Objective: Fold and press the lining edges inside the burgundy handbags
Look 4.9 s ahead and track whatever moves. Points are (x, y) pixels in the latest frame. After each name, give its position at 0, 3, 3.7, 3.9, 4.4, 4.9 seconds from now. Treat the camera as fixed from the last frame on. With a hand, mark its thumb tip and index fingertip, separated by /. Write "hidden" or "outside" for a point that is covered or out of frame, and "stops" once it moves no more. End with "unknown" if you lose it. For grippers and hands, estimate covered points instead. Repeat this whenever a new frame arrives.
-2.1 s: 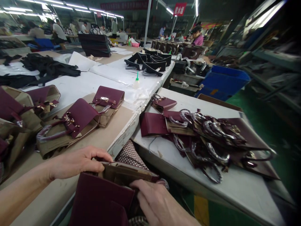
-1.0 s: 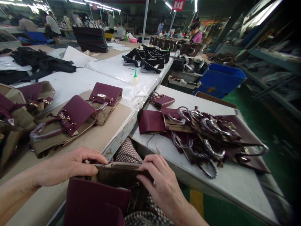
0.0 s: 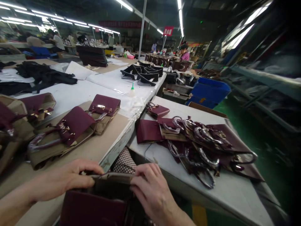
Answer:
burgundy handbag with olive lining: (101, 202) (108, 207) (108, 208) (109, 209) (113, 206) (115, 204)
right hand: (134, 185)/(132, 186) (140, 186)/(136, 181) (136, 186)/(130, 180) (133, 185)/(125, 183) (116, 181)/(123, 190) (102, 181)/(102, 182)

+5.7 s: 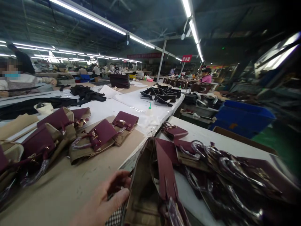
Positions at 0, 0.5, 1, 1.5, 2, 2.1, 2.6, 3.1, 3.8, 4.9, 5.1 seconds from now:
burgundy handbag with olive lining: (153, 188) (133, 199) (122, 212) (115, 213) (113, 216) (113, 218) (114, 215) (117, 216) (116, 223) (119, 221) (118, 220)
left hand: (126, 188)/(129, 173) (113, 202)/(118, 190) (110, 206)/(113, 210) (105, 192)/(108, 195) (101, 207)/(92, 205) (99, 207)/(90, 208) (96, 204)/(99, 198) (101, 210)/(105, 207) (99, 214)/(93, 223) (101, 217)/(105, 220) (102, 216)/(105, 216)
right hand: (154, 139)/(151, 140) (154, 180)/(150, 177) (129, 185)/(124, 175) (127, 179)/(126, 178) (113, 190)/(106, 188) (109, 191)/(105, 190) (107, 189)/(108, 191) (110, 195)/(112, 197) (110, 199)/(114, 197) (110, 204)/(113, 202) (112, 201)/(115, 198)

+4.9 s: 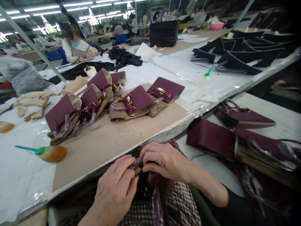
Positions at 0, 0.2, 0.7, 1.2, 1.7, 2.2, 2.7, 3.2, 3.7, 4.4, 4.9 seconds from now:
burgundy handbag with olive lining: (150, 187) (150, 186) (146, 184) (149, 181) (150, 174) (148, 173) (148, 172) (146, 171) (149, 171) (156, 179) (153, 186)
left hand: (134, 175)/(137, 179) (135, 174)/(138, 175) (132, 168)/(126, 168) (133, 164)/(132, 168) (135, 156)/(129, 162) (133, 156)/(128, 162) (131, 153)/(125, 158) (143, 150)/(143, 150) (155, 146)/(151, 150) (143, 150)/(152, 147) (146, 170)/(156, 163)
right hand: (143, 168)/(146, 167) (144, 166)/(148, 165) (143, 161)/(148, 163) (147, 158)/(152, 156) (151, 152)/(155, 149) (154, 148)/(155, 145) (154, 146)/(152, 142) (155, 145)/(150, 141) (159, 143)/(153, 136) (205, 200)/(211, 161) (195, 186)/(184, 174)

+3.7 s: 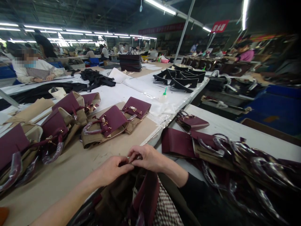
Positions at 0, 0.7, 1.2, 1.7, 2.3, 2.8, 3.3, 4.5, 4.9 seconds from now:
burgundy handbag with olive lining: (128, 198) (135, 205) (133, 216) (132, 211) (133, 211) (133, 207) (134, 209) (132, 207) (133, 205)
left hand: (132, 167)/(129, 171) (119, 175)/(128, 169) (124, 199)/(134, 186) (134, 185)/(134, 190) (136, 184)/(140, 190) (134, 185)/(137, 178) (135, 183)/(143, 182) (132, 188)/(134, 189) (139, 188)/(140, 194)
right hand: (135, 162)/(129, 156) (177, 208)/(174, 168) (169, 197)/(160, 187) (161, 194)/(155, 186) (158, 196)/(151, 189) (151, 187)/(148, 184) (151, 188)/(151, 191) (155, 187)/(154, 184) (159, 189)/(155, 190)

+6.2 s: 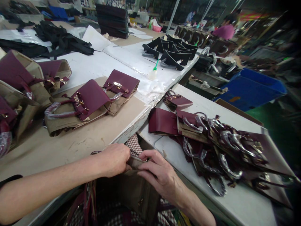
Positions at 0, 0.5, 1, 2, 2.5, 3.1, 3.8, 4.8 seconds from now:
burgundy handbag with olive lining: (121, 195) (117, 191) (116, 195) (121, 191) (122, 191) (121, 193) (118, 201) (114, 198)
left hand: (128, 167)/(125, 164) (126, 168)/(124, 165) (123, 165)/(128, 161) (127, 160)/(118, 165) (127, 161)/(118, 166) (124, 161)/(117, 159) (125, 169)/(123, 169) (99, 174)/(104, 167)
right hand: (142, 172)/(139, 172) (144, 167)/(145, 174) (143, 168)/(144, 172) (143, 165)/(144, 157) (149, 166)/(140, 168) (148, 167)/(140, 169) (127, 172)/(122, 166) (116, 166)/(120, 174)

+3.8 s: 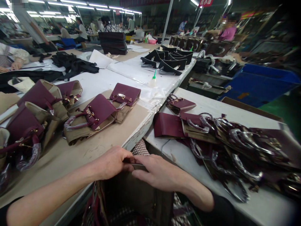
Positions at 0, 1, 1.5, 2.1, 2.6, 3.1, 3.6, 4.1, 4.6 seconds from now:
burgundy handbag with olive lining: (132, 198) (127, 196) (126, 200) (124, 201) (124, 199) (129, 201) (135, 195) (136, 192) (138, 205)
left hand: (135, 170)/(133, 170) (113, 175)/(116, 170) (111, 179)/(109, 174) (111, 180)/(108, 173) (114, 169)/(103, 174) (120, 169)/(112, 176) (112, 176)/(114, 175) (121, 160)/(110, 168) (124, 164)/(116, 170)
right hand: (137, 171)/(132, 167) (127, 167)/(131, 174) (128, 171)/(134, 176) (114, 168)/(118, 173) (135, 165)/(142, 172) (167, 172)/(150, 154) (135, 163)/(129, 164) (134, 162)/(130, 165) (138, 164)/(133, 165)

